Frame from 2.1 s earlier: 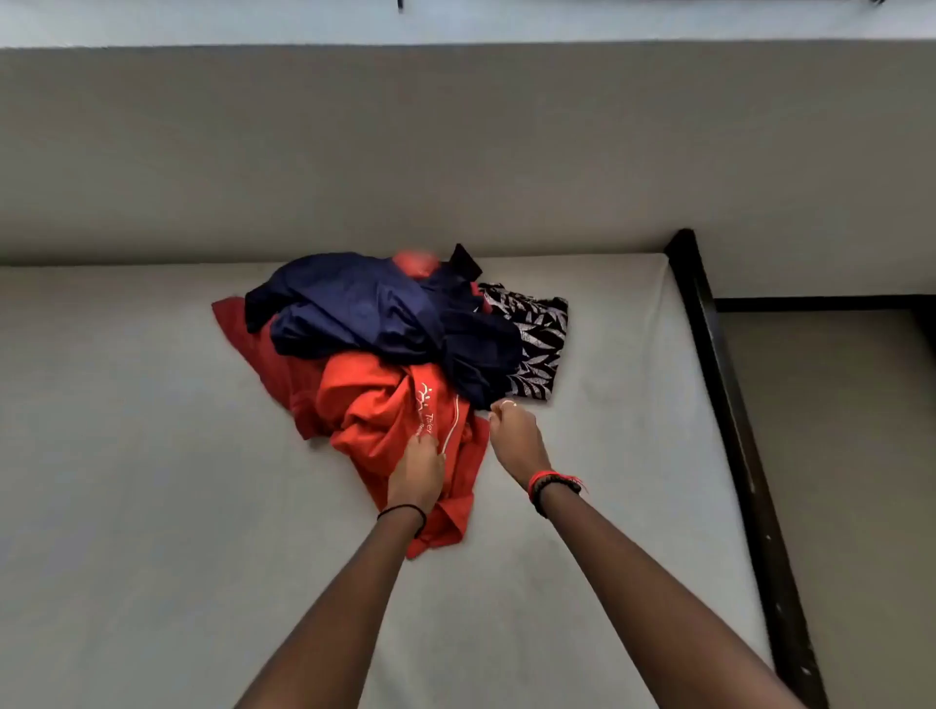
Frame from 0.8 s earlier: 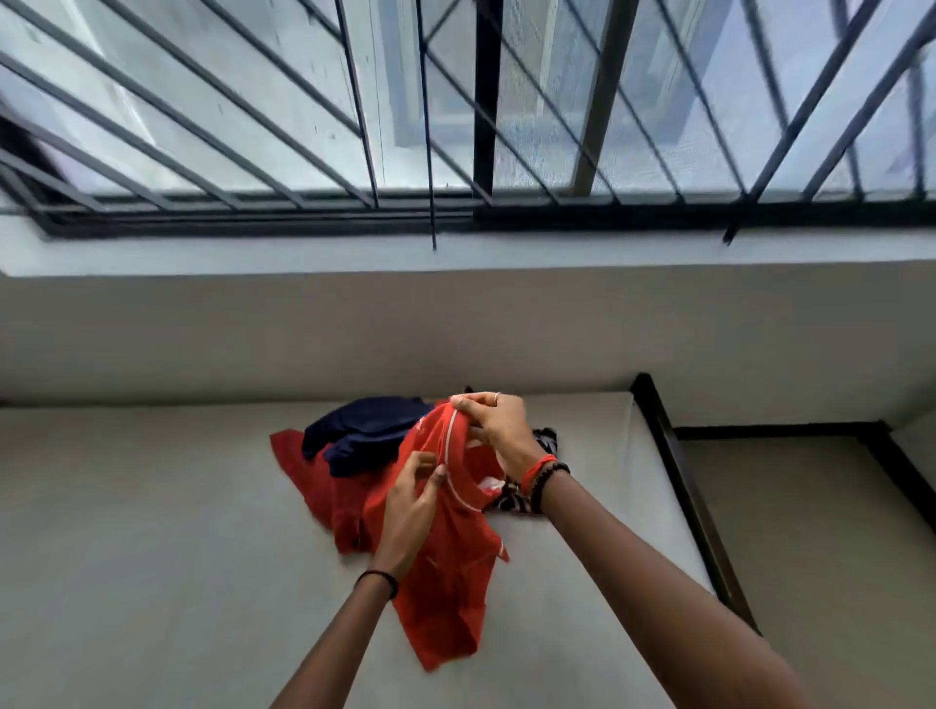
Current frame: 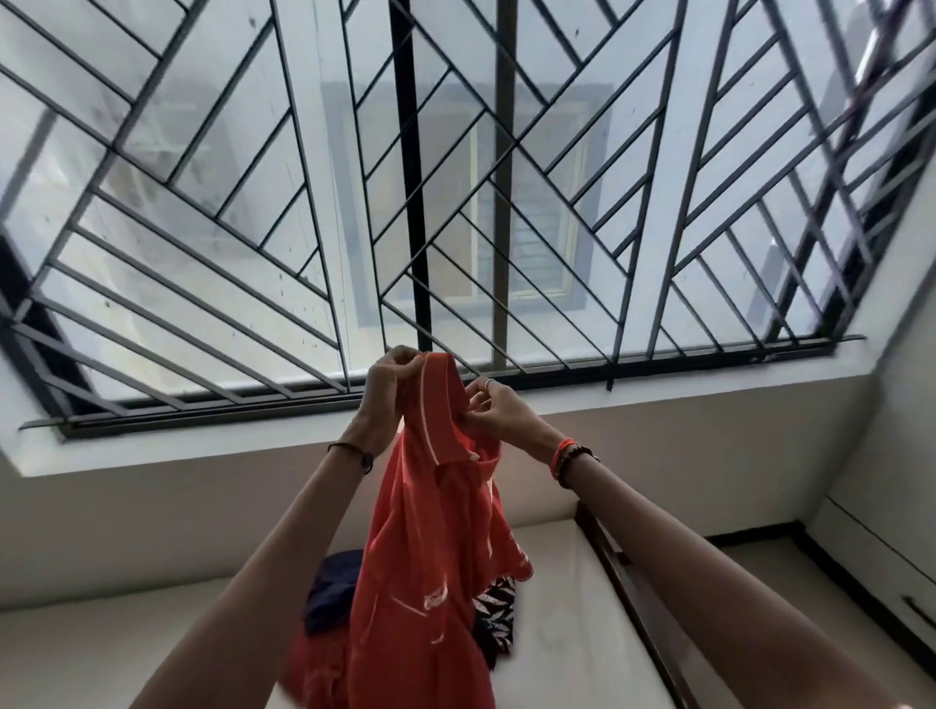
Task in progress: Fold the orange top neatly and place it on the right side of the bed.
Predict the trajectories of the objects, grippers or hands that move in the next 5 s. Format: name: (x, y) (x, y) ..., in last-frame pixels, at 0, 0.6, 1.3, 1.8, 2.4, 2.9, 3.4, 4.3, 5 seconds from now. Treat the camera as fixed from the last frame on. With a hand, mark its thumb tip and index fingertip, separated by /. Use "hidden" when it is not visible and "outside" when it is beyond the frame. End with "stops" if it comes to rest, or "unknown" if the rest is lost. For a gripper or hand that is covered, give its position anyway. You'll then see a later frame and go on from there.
orange top with white trim: (427, 563) (455, 531) (501, 575) (498, 552) (530, 496) (489, 527) (488, 522) (472, 520) (472, 520)
left hand: (424, 362)/(427, 362) (434, 332)/(439, 337) (489, 394)/(491, 397) (492, 397)/(498, 397) (414, 425)/(424, 439) (511, 406)/(507, 390) (492, 377)/(493, 372) (450, 357)/(442, 357) (412, 363)/(407, 380)
right hand: (452, 417)/(468, 404) (497, 426)/(489, 426) (513, 406)/(508, 405) (527, 382)/(511, 374) (556, 340)/(545, 332) (516, 362)/(512, 355) (551, 395)/(557, 393) (574, 448)/(576, 464) (610, 469)/(617, 459)

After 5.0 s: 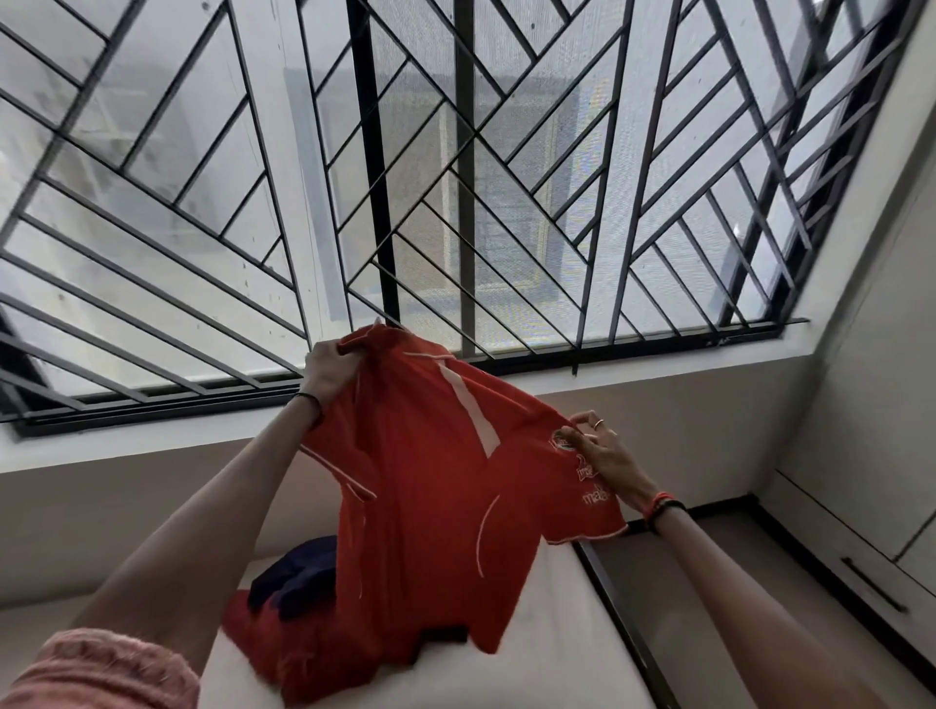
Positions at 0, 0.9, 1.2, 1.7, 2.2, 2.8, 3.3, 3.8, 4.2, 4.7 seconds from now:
orange top with white trim: (431, 490) (428, 493) (458, 524) (477, 559) (442, 537) (500, 532) (494, 517) (468, 532) (503, 537) (481, 535)
left hand: (370, 343)/(368, 361) (381, 358)/(370, 375) (409, 384)/(393, 390) (477, 387)/(470, 400) (490, 386)/(490, 391) (421, 406)/(425, 402) (433, 381)/(448, 379) (446, 395)/(465, 371) (460, 399)/(461, 377) (467, 394)/(475, 386)
right hand: (560, 438)/(567, 429) (573, 383)/(567, 387) (540, 375)/(532, 371) (477, 433)/(464, 419) (464, 414)/(459, 401) (490, 389)/(500, 389) (510, 385)/(511, 379) (507, 376)/(499, 381) (469, 407)/(474, 397) (483, 396)/(485, 389)

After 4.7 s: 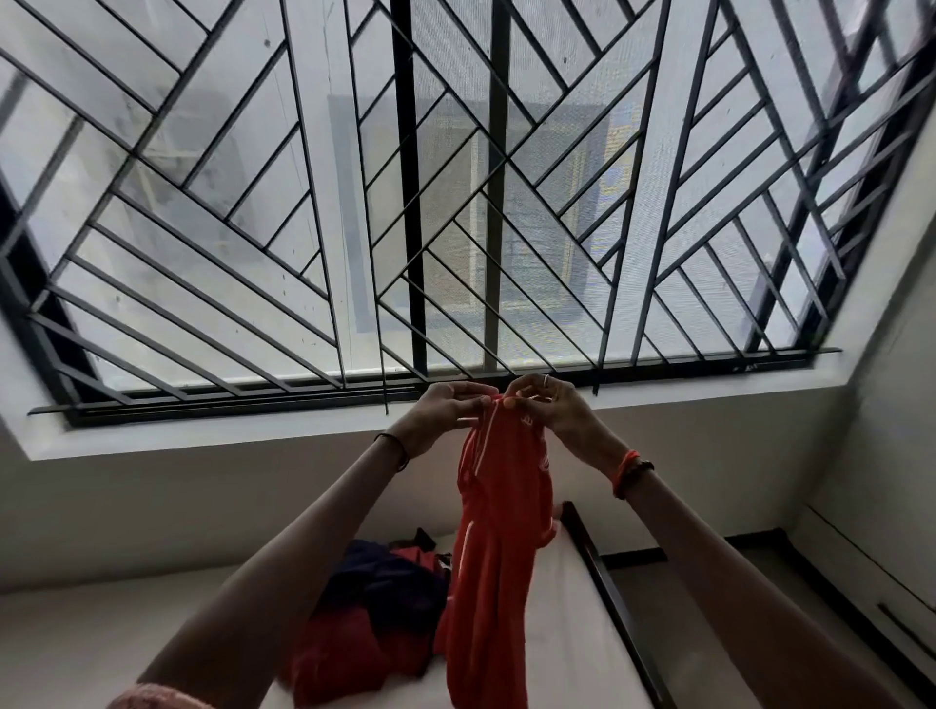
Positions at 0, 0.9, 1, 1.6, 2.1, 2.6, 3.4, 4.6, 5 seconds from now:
orange top with white trim: (497, 541) (503, 547) (503, 533) (452, 486) (448, 506) (473, 502) (504, 532) (543, 643) outside
left hand: (489, 403)/(497, 397) (479, 402)/(485, 384) (472, 393)/(479, 375) (432, 340)/(456, 321) (395, 352)/(420, 336) (334, 404)/(353, 389) (385, 447)/(377, 447) (411, 610)/(414, 602) outside
right hand: (505, 406)/(507, 400) (492, 387)/(501, 381) (496, 401)/(504, 383) (521, 522)/(531, 458) (516, 500)/(520, 496) (562, 404)/(550, 403) (574, 441)/(576, 425) (609, 689)/(603, 686) outside

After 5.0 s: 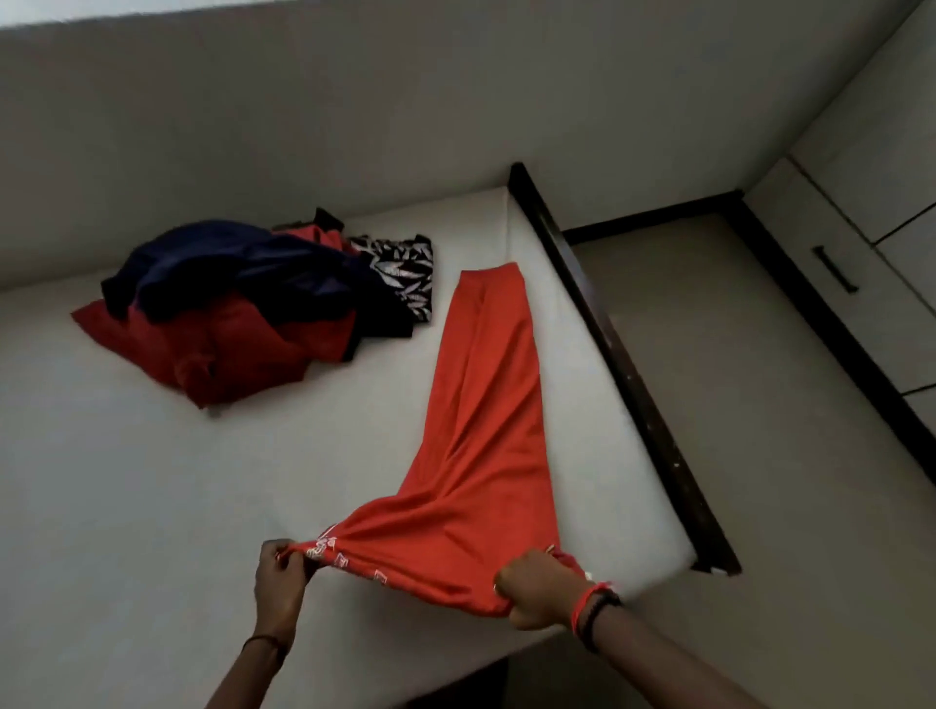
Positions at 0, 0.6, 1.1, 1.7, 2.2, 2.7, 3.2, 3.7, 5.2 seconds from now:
orange top with white trim: (480, 460) (487, 451) (492, 422) (485, 463) (472, 436) (478, 443) (474, 492) (486, 443) (475, 461)
left hand: (298, 564)/(300, 555) (415, 396)/(423, 364) (443, 561)/(465, 497) (458, 535)/(447, 539) (441, 454)/(425, 422) (421, 509)/(448, 480) (405, 509)/(425, 519) (431, 387)/(434, 377) (473, 453)/(461, 453)
right hand: (517, 602)/(518, 590) (525, 579)/(517, 568) (544, 467)/(530, 467) (553, 416)/(530, 430) (476, 449)/(488, 442) (515, 516)/(498, 476) (518, 526)/(503, 512) (520, 413)/(517, 394) (481, 450)/(500, 452)

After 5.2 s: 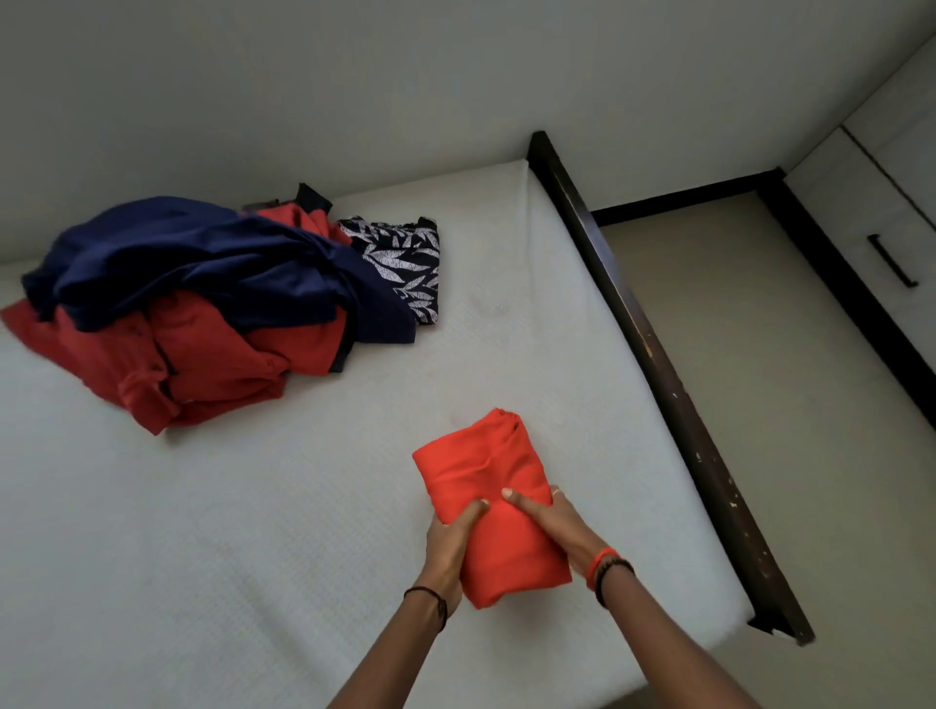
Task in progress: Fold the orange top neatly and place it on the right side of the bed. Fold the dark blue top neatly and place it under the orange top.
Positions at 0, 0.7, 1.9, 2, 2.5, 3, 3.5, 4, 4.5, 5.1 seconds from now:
orange top with white trim: (493, 504) (539, 384) (543, 277) (551, 272) (549, 285) stops
dark blue top: (216, 268) (216, 268) (216, 268) (216, 268) (180, 262) (252, 256) outside hidden hidden hidden
left hand: (493, 501)/(476, 495) (528, 360)/(531, 362) (430, 267)/(434, 265) (370, 254)/(377, 242) (246, 298)/(249, 277) (154, 226)/(182, 201) outside unknown
right hand: (501, 493)/(521, 489) (589, 352)/(554, 371) (536, 275)/(540, 257) (493, 262)/(488, 257) (334, 284)/(334, 266) (278, 168)/(285, 173) unknown

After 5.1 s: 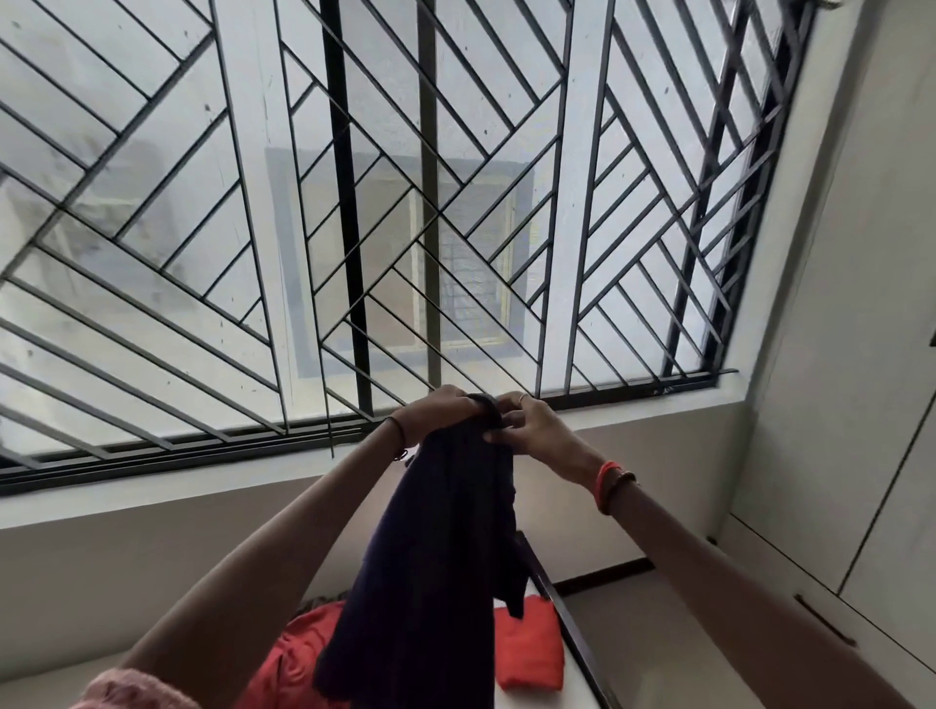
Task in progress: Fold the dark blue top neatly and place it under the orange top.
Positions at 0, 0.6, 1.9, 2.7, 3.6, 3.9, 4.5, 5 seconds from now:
dark blue top: (436, 563) (524, 533) (506, 555) (498, 560) (502, 556) (492, 551) (492, 513) (492, 515)
left hand: (498, 413)/(486, 428) (430, 496)/(434, 497) (470, 418)/(481, 427) (485, 423)/(502, 424) (501, 397)/(500, 406) (488, 379)/(485, 386) (487, 337)/(478, 343) (498, 336)/(486, 341)
right hand: (485, 435)/(483, 417) (557, 375)/(554, 389) (510, 412)/(520, 429) (487, 410)/(483, 420) (515, 402)/(503, 405) (528, 441)/(521, 423) (575, 476)/(541, 448) (524, 480)/(532, 494)

